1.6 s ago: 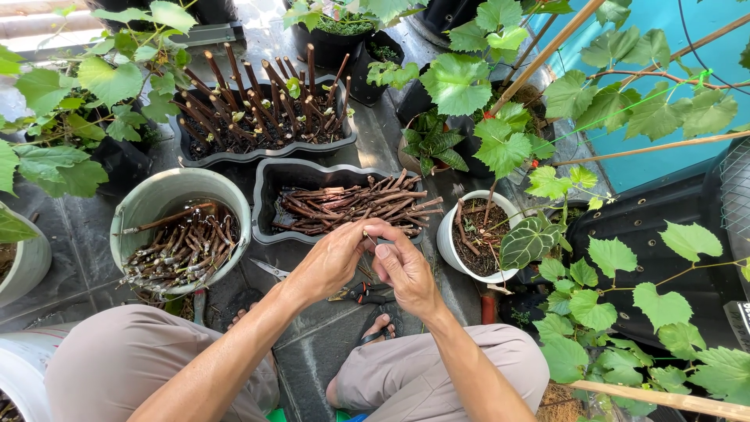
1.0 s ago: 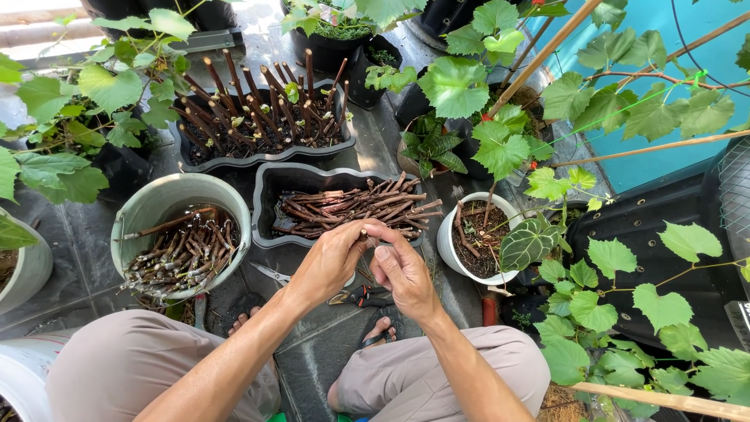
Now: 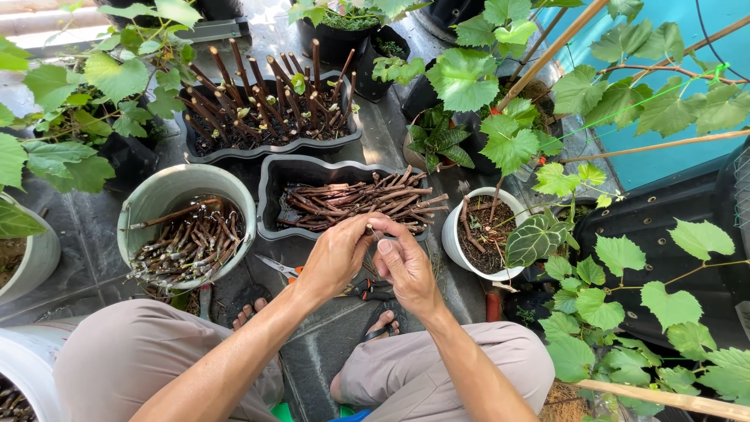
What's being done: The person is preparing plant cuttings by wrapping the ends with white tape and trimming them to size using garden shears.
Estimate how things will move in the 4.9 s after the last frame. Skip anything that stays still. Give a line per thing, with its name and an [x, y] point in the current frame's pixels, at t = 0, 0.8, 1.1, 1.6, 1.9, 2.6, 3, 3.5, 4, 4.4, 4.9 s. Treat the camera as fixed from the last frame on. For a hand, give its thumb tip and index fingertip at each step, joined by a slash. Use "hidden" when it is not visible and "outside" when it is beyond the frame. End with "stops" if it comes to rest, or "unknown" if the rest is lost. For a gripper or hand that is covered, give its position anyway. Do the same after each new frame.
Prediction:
thin knobbly brown vine cutting: [370, 231] [362, 228] [359, 228] [355, 223] [354, 225] [355, 229] stops
left hand: [375, 234]/[382, 226] [366, 234]/[375, 228] [367, 228]/[376, 222] [360, 223]/[371, 216] [360, 222]/[369, 215] [355, 224]/[368, 217] [357, 225]/[368, 219] [364, 228]/[378, 224] [363, 230]/[377, 222] [362, 228]/[376, 218] [370, 229]/[380, 220]
right hand: [383, 242]/[368, 222] [374, 234]/[358, 213] stops

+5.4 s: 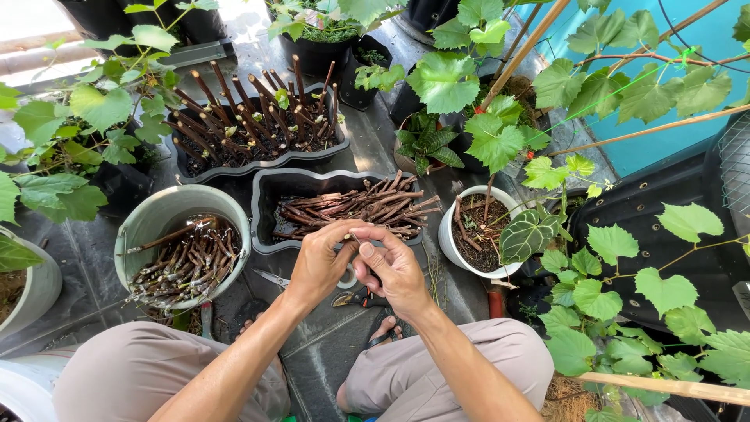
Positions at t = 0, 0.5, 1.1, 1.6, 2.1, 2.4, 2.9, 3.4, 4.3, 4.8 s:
thin knobbly brown vine cutting: [350, 239] [360, 263] [362, 255] [342, 236] [335, 231] [338, 231] [325, 226] [335, 246] [337, 244] [344, 263]
black-handled knife: [366, 260] [402, 270] [396, 263] [383, 337] [349, 330] stops
black and orange pruning shears: [360, 300] [360, 300] [360, 300] [360, 300] [360, 300] [360, 300] [353, 289] [392, 253] [379, 255] [379, 277]
left hand: [362, 239]/[370, 227] [347, 221]/[353, 218] [352, 224]/[357, 218] [328, 211]/[338, 202] [322, 207]/[333, 198] [325, 208]/[333, 200] [325, 207]/[335, 193] [338, 225]/[349, 204] [344, 247]/[345, 236] [341, 276]/[345, 270]
right hand: [366, 244]/[355, 233] [401, 223]/[374, 229] [364, 249]/[364, 250] [366, 289]/[369, 290] [368, 304]/[372, 285] [381, 291]/[379, 285] [352, 310]/[362, 295] [376, 272]/[386, 276] [375, 270]/[382, 250] [369, 293]/[379, 286]

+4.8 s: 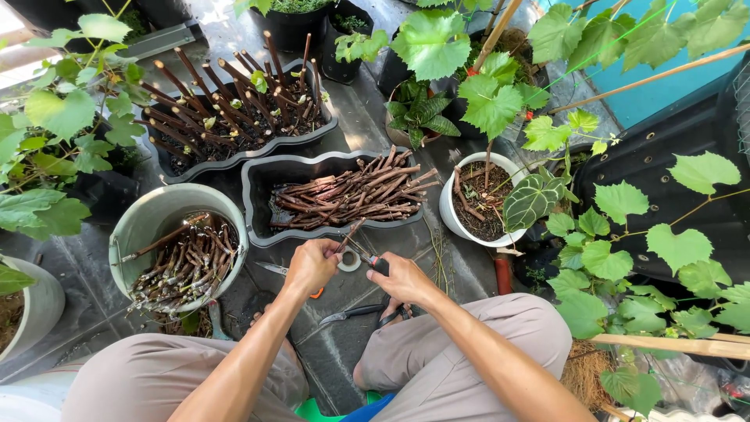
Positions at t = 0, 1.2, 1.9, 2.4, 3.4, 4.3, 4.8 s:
thin knobbly brown vine cutting: [340, 247] [345, 252] [346, 237] [351, 224] [360, 227] stops
black-handled knife: [353, 313] [353, 313] [348, 311] [360, 230] [393, 228] [398, 229] [399, 236]
black and orange pruning shears: [374, 261] [373, 272] [361, 281] stops
left hand: [338, 261]/[341, 255] [347, 255]/[354, 250] [344, 227]/[356, 211] [347, 212]/[362, 215] [357, 222]/[372, 226] [355, 224]/[365, 230] [357, 230]/[367, 221]
right hand: [367, 276]/[377, 268] [376, 283]/[386, 267] [350, 314]/[350, 311] [357, 243]/[359, 247] [363, 234]/[367, 228] [363, 232]/[364, 221] [368, 231]/[368, 228]

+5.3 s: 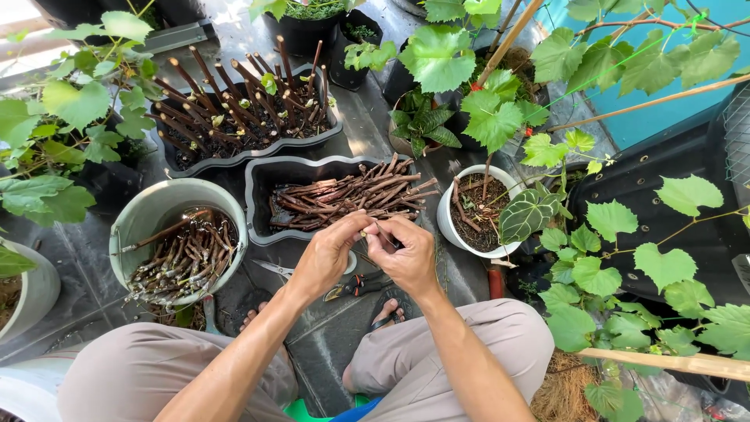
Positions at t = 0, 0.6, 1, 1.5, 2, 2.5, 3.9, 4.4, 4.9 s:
thin knobbly brown vine cutting: [361, 234] [362, 232] [360, 231] [358, 228] [358, 232] [353, 216] stops
black-handled knife: [389, 240] [388, 238] [388, 239] [391, 239] [392, 240] [388, 251] [368, 231] stops
left hand: [359, 230]/[374, 224] [359, 231]/[374, 222] [359, 230]/[372, 225] [358, 232]/[371, 229] [358, 229]/[369, 223] [352, 223]/[357, 214] [356, 227]/[361, 218] stops
right hand: [366, 235]/[365, 234] [366, 234]/[365, 232] [365, 235]/[362, 233] [368, 234]/[362, 229] [365, 236]/[363, 231] [387, 218]/[365, 201] [375, 231]/[354, 211] [372, 231]/[350, 210] [371, 234]/[348, 211]

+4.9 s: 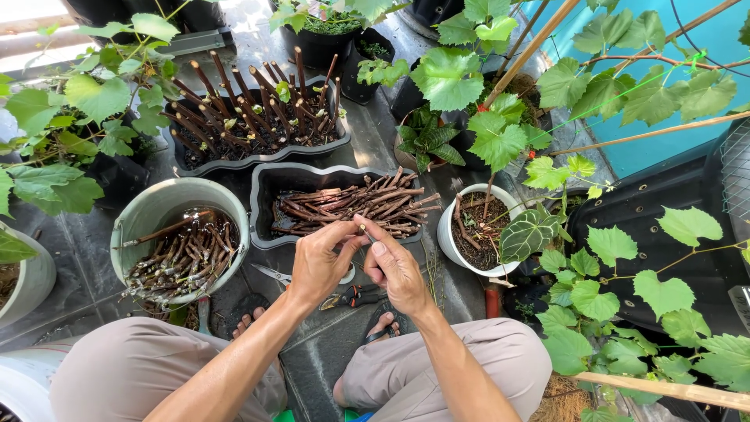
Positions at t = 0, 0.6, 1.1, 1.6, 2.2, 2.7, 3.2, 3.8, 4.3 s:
thin knobbly brown vine cutting: [360, 230] [358, 233] [350, 230] [344, 229] [344, 225] [345, 227] [327, 219] [292, 192] [292, 192]
black-handled knife: [373, 240] [372, 242] [364, 240] [359, 239] [358, 238] [364, 244] [402, 261] hidden hidden
left hand: [365, 235]/[366, 231] [365, 238]/[362, 236] [360, 230]/[354, 234] [353, 225]/[349, 231] [349, 218]/[349, 224] [356, 223]/[354, 227] [345, 214]/[345, 209] [318, 187]/[336, 202] [308, 161]/[310, 147]
right hand: [378, 244]/[356, 220] [376, 244]/[356, 222] [369, 244]/[355, 221] [366, 245]/[352, 224] [363, 242]/[351, 223] [365, 240]/[353, 217] [402, 219]/[389, 198] [369, 251]/[357, 245] [346, 237]/[345, 236]

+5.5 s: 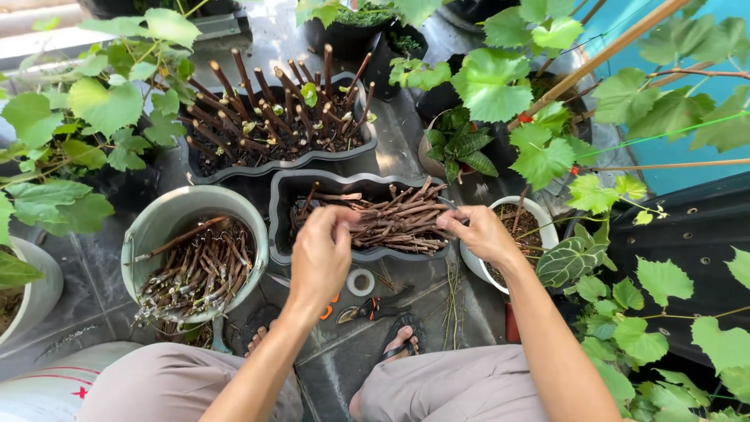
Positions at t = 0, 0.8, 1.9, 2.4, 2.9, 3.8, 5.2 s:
black-handled knife: [455, 212] [448, 269] [453, 269] [454, 270] [455, 271] [371, 388] [371, 388]
black and orange pruning shears: [370, 308] [370, 308] [370, 308] [370, 308] [370, 308] [370, 308] [441, 284]
thick straight brown vine cutting: hidden [369, 239] [369, 231] [365, 233] [397, 259] [374, 242] [393, 268]
left hand: [341, 226]/[357, 221] [377, 241]/[381, 231] [365, 238]/[365, 215] [363, 239]/[360, 218] [392, 267]/[396, 261] [377, 243]/[377, 239] [390, 268]/[406, 270]
right hand: [440, 223]/[439, 226] [417, 256]/[414, 269] [422, 262]/[413, 256] [424, 265]/[416, 254] [424, 259]/[416, 252] [377, 302]/[374, 296] [422, 297]/[426, 313]

